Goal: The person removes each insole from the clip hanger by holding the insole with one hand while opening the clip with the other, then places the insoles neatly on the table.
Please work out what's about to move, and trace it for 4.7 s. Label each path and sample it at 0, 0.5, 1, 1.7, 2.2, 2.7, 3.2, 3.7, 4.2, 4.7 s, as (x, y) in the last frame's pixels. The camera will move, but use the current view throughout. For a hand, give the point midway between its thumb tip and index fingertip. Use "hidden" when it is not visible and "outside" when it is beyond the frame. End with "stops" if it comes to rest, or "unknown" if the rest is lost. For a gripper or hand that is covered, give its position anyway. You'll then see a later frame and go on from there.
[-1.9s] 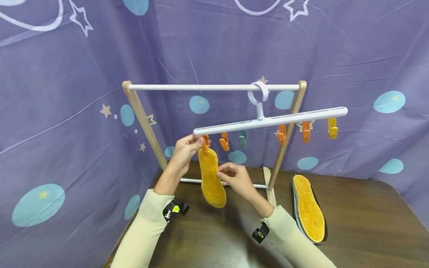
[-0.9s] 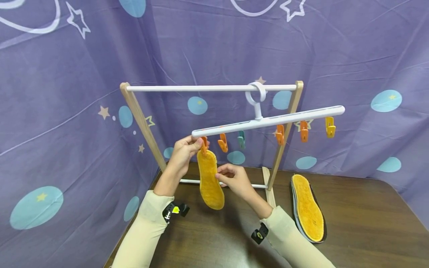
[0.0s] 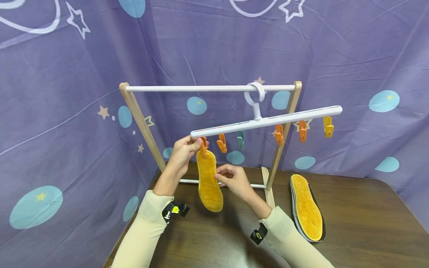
yellow insole: (209, 182) (209, 182) (210, 183) (212, 183) (217, 184) (220, 184) (223, 185) (231, 185) (244, 181) (261, 182)
right hand: (210, 175) (210, 175) (210, 176) (212, 176) (217, 178) (219, 178) (223, 178) (232, 178) (246, 175) (262, 175)

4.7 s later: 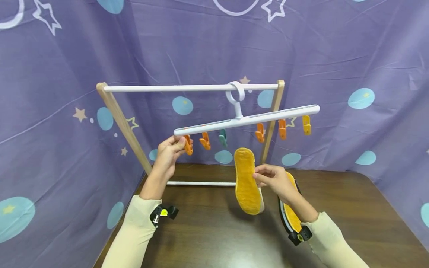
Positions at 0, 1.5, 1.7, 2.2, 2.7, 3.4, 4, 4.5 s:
yellow insole: (247, 181) (291, 178) (294, 179) (296, 187) (295, 192) (295, 197) (293, 200) (293, 201)
right hand: (248, 174) (291, 170) (294, 170) (295, 174) (292, 178) (291, 182) (290, 186) (291, 189)

